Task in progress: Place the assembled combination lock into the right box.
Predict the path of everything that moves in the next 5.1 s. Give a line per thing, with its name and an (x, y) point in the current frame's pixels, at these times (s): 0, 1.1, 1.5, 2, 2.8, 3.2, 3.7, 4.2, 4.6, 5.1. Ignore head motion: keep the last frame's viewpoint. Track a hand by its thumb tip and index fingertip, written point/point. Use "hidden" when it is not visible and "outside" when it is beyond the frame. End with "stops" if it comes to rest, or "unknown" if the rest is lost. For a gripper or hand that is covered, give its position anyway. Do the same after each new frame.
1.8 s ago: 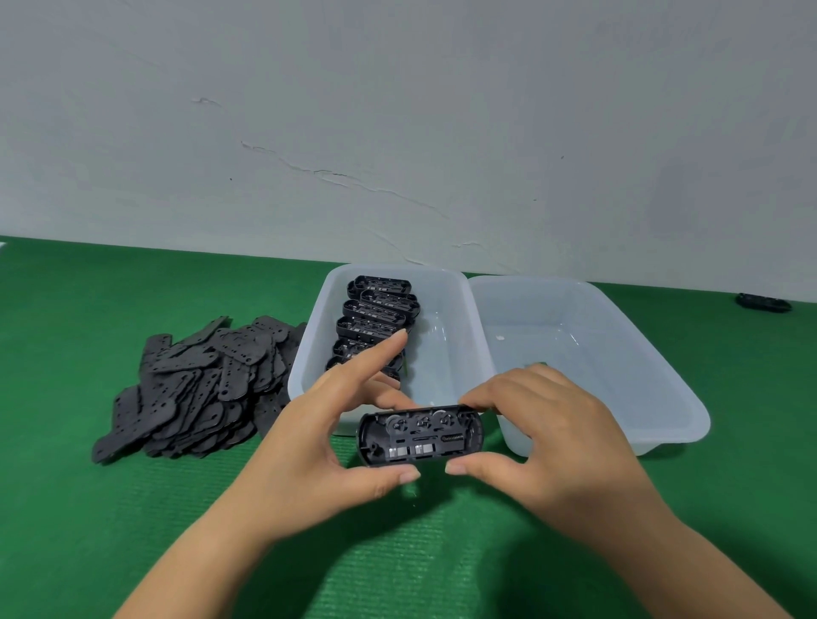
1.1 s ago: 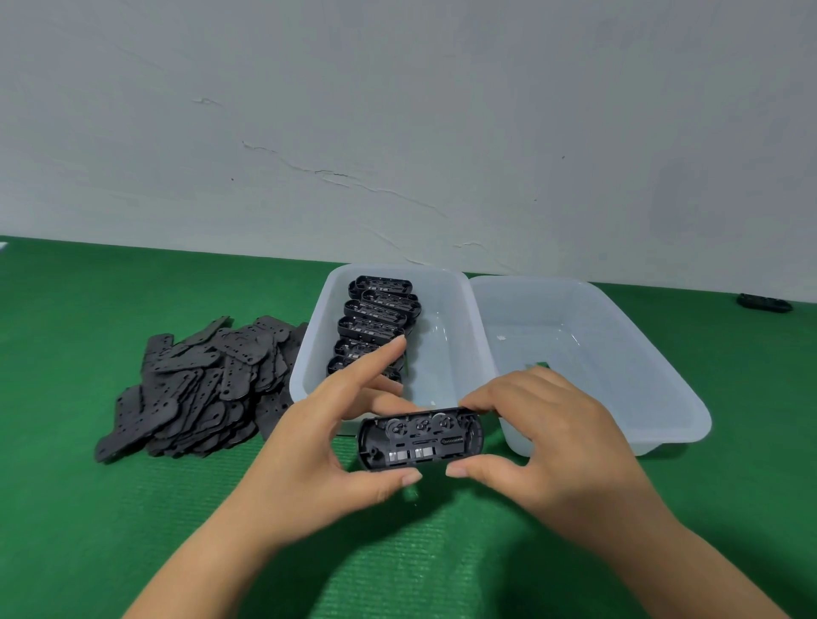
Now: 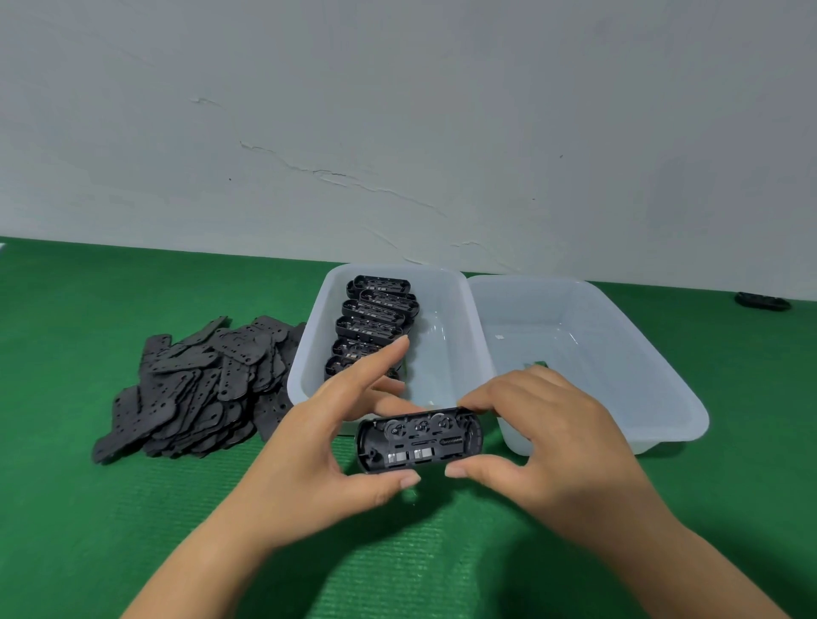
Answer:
black combination lock casing: (419, 439) (415, 440) (412, 445) (412, 445) (413, 446) (414, 446) (412, 447) (412, 448) (410, 452) (408, 501)
left hand: (421, 474)/(406, 335) (430, 478)/(409, 331) (427, 473)/(410, 330) (428, 474)/(414, 330) (428, 478)/(414, 334) (430, 474)/(415, 333) (431, 481)/(413, 336) (429, 487)/(411, 339) (433, 512)/(412, 350) (278, 434)/(271, 388)
right hand: (444, 470)/(459, 417) (442, 467)/(457, 419) (441, 471)/(453, 421) (439, 472)/(454, 424) (441, 474)/(456, 421) (440, 473)/(455, 422) (440, 475)/(452, 424) (438, 474)/(453, 424) (438, 479)/(452, 430) (417, 528)/(436, 481)

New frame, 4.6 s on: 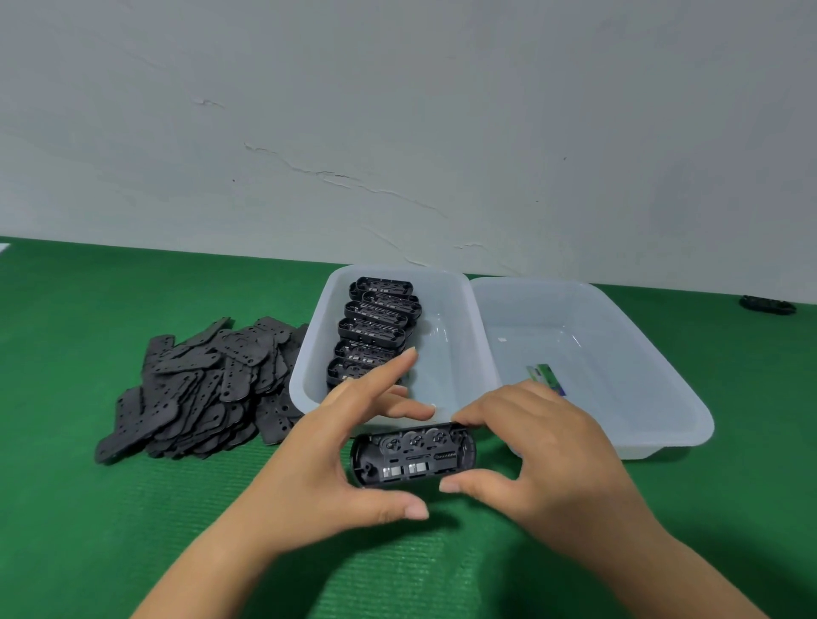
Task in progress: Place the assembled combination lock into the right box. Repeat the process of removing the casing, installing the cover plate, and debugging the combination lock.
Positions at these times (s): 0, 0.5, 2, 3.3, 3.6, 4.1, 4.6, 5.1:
black combination lock casing: (412, 456) (411, 504) (418, 509) (418, 509) (418, 509) (418, 509) (415, 517) (407, 519)
flat black cover plate: hidden hidden (278, 343) (428, 426) (449, 430) (445, 451) (425, 505) (409, 510)
left hand: (436, 516)/(415, 352) (280, 436)/(274, 389) (266, 373)/(257, 334) (391, 403)/(400, 382) (445, 469)/(423, 424) (441, 498)/(429, 432) (398, 559)/(386, 451) (387, 547)/(384, 458)
right hand: (440, 483)/(455, 434) (419, 532)/(438, 484) (435, 466)/(428, 453) (458, 439)/(451, 427) (493, 423)/(486, 423) (469, 459)/(474, 449) (448, 498)/(466, 516) (423, 495)/(451, 523)

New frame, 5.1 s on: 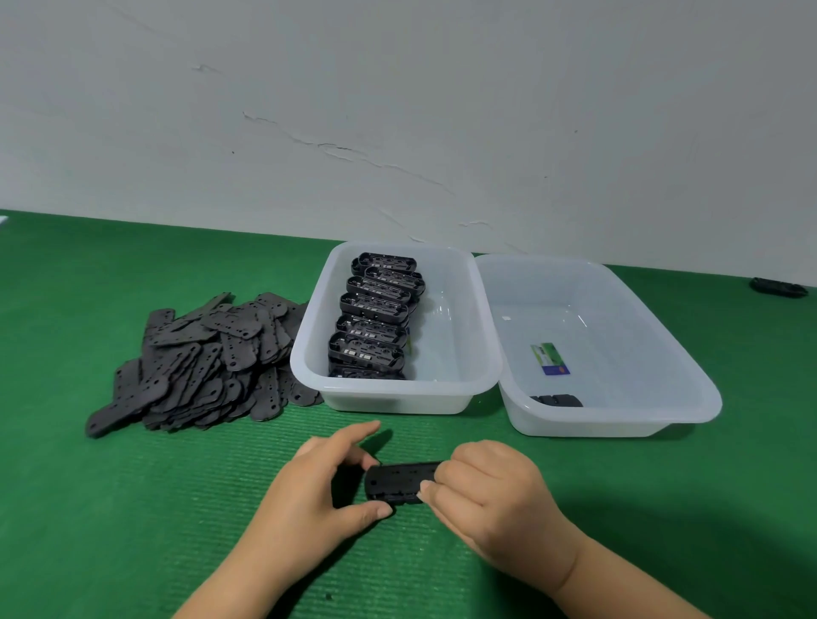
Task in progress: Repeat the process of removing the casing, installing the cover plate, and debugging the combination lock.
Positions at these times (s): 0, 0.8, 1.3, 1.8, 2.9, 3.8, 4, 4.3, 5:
black combination lock casing: (408, 490) (407, 488) (407, 486) (407, 477) (427, 422) (446, 389) (458, 388) (466, 393) (473, 402)
left hand: (388, 517)/(386, 430) (389, 515)/(394, 459) (392, 512)/(391, 474) (396, 485)/(381, 484) (402, 441)/(365, 456) (411, 379)/(449, 360) (453, 438)/(465, 361) (455, 429)/(474, 364) (467, 427)/(478, 372)
right hand: (425, 467)/(452, 495) (428, 483)/(442, 497) (414, 508)/(439, 494) (422, 485)/(426, 486) (439, 432)/(436, 417) (494, 374)/(446, 346) (524, 386)/(469, 347) (539, 397)/(493, 356) (554, 410)/(498, 364)

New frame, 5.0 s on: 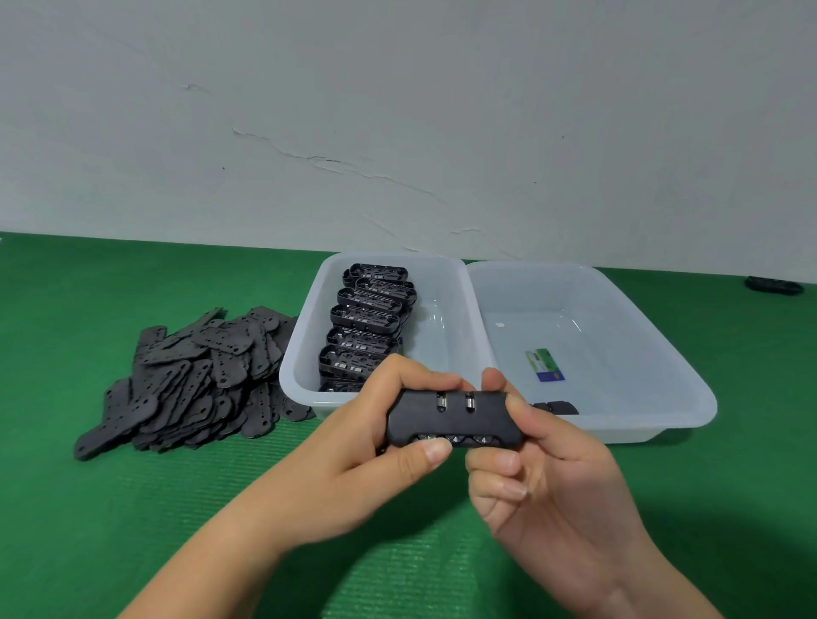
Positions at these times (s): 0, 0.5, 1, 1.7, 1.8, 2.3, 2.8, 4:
black combination lock casing: (454, 419) (451, 418) (448, 423) (444, 413) (442, 413) (433, 420) (427, 416) (438, 415)
left hand: (452, 443)/(462, 386) (447, 444)/(461, 389) (455, 449)/(457, 397) (456, 444)/(459, 378) (458, 444)/(457, 379) (458, 460)/(440, 393) (458, 459)/(433, 392) (457, 451)/(447, 385)
right hand: (534, 426)/(482, 377) (530, 428)/(478, 378) (528, 433)/(477, 379) (524, 421)/(472, 373) (525, 423)/(473, 374) (515, 431)/(460, 380) (507, 427)/(454, 376) (525, 424)/(467, 371)

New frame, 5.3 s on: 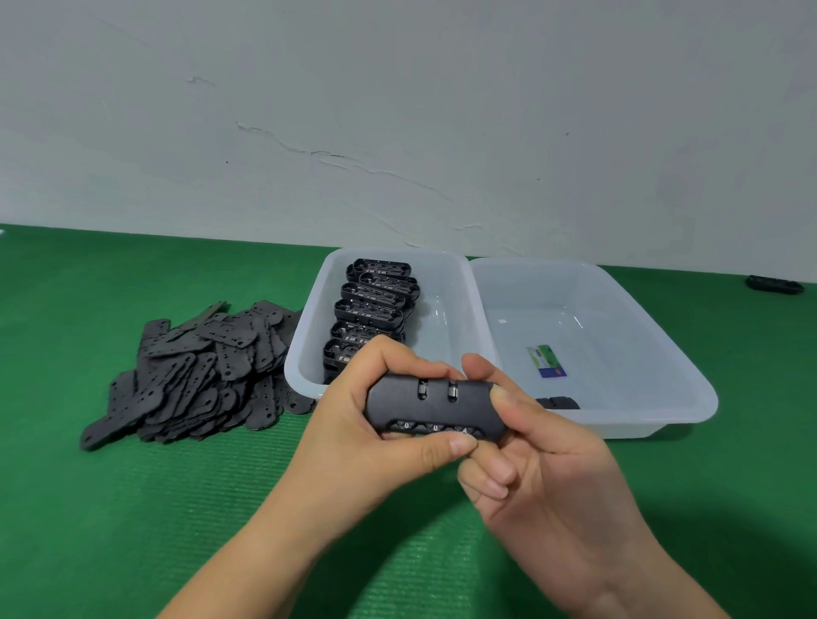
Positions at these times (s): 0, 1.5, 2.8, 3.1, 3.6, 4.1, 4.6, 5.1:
black combination lock casing: (435, 407) (439, 407) (433, 418) (429, 417) (432, 413) (430, 409) (420, 405) (477, 362)
left hand: (476, 457)/(448, 385) (483, 461)/(440, 383) (475, 475)/(434, 393) (472, 466)/(432, 397) (471, 473)/(435, 391) (395, 363)/(423, 390) (384, 367)/(418, 388) (366, 388)/(385, 404)
right hand: (499, 402)/(461, 370) (495, 401)/(456, 364) (495, 415)/(450, 375) (487, 414)/(444, 372) (493, 409)/(449, 370) (485, 398)/(429, 373) (478, 379)/(445, 386) (492, 367)/(496, 346)

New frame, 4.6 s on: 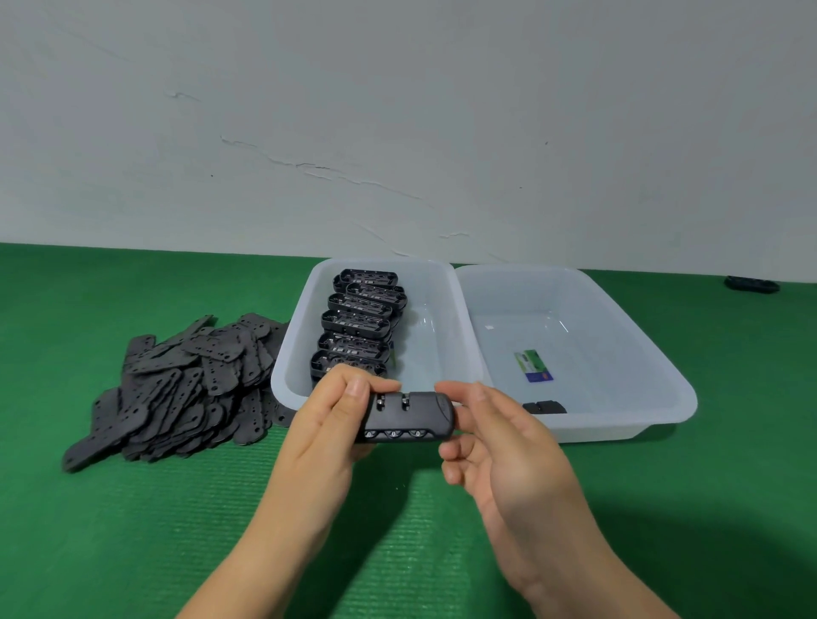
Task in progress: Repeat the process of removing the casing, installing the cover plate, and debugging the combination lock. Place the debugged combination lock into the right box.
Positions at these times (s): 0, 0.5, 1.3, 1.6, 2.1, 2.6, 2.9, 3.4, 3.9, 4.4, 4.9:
black combination lock casing: (400, 417) (454, 374) (540, 377) (525, 389) (525, 389) (525, 389) hidden hidden hidden hidden hidden
black combination lock casing: (347, 366) (347, 366) (347, 366) (347, 366) (346, 366) (344, 347) (389, 373) (423, 425) (428, 425) (429, 425) (430, 432)
left hand: (368, 379)/(402, 398) (352, 400)/(371, 416) (365, 409)/(363, 454) (364, 419)/(366, 453) (360, 415)/(364, 448) (362, 417)/(363, 456) (345, 442)/(320, 449) (421, 466)/(400, 389) (433, 476)/(414, 339) (431, 472)/(402, 328) (435, 473)/(406, 326)
right hand: (462, 388)/(429, 395) (476, 375)/(478, 354) (548, 368)/(547, 368) (538, 354)/(547, 343) (342, 390)/(386, 368) (338, 362)/(387, 356) (404, 404)/(448, 382) (457, 454)/(481, 401) (474, 458)/(489, 392) stops

